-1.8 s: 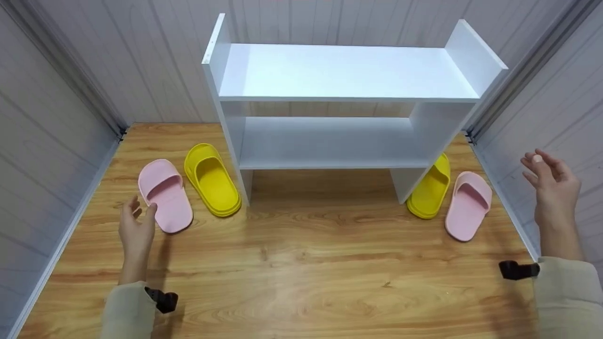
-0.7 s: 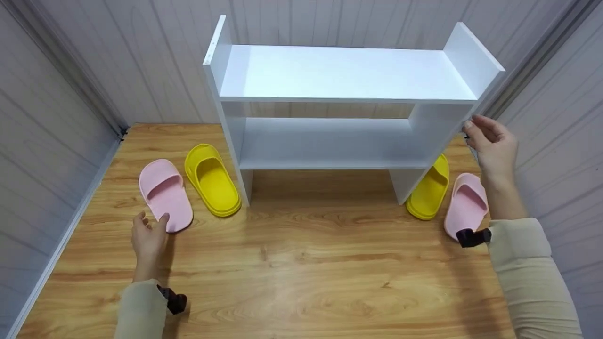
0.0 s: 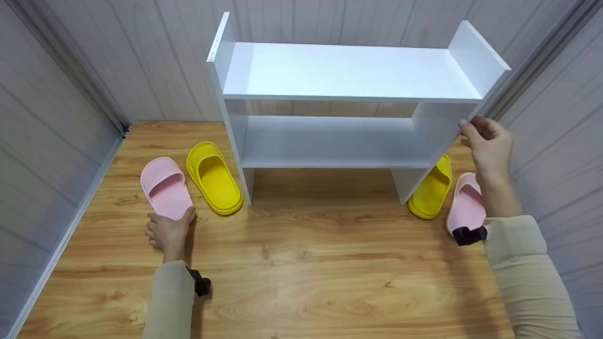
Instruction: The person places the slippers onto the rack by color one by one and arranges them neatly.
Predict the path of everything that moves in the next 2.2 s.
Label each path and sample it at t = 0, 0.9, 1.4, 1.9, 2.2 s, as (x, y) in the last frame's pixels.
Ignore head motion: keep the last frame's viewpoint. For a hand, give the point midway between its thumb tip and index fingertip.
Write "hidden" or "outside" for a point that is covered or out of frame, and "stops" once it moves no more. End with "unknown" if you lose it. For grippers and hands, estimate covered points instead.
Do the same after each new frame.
left hand: (167, 210) (172, 209) (159, 211) (157, 210) (154, 209)

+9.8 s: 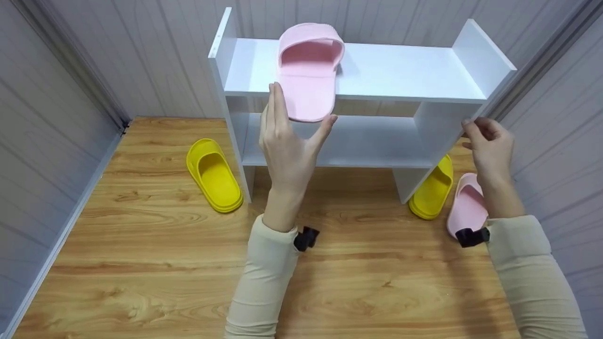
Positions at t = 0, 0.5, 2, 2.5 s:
left hand: (303, 97) (306, 96) (225, 123) (231, 118)

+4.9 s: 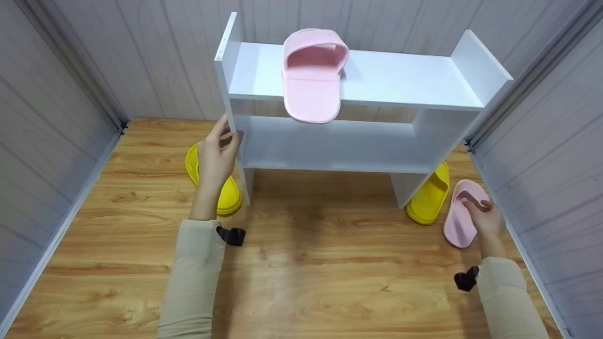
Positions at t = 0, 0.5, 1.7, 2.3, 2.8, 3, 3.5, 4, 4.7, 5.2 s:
pink slipper: (466, 213) (466, 213) (466, 212) (467, 212) (471, 209) (475, 203) (471, 191) (468, 198) (460, 210) (447, 217)
right hand: (471, 199) (468, 211) (462, 218) (461, 219) (469, 215) (479, 209) (479, 202) (487, 211) (482, 218) (471, 222)

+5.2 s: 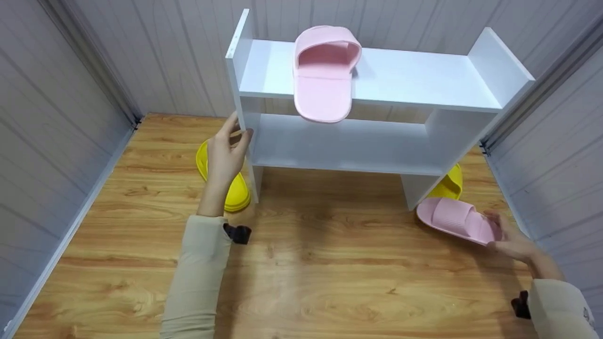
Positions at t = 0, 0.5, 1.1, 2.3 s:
pink slipper: (459, 221) (453, 227) (435, 226) hidden
right hand: (484, 227) (476, 233) (457, 230) unknown

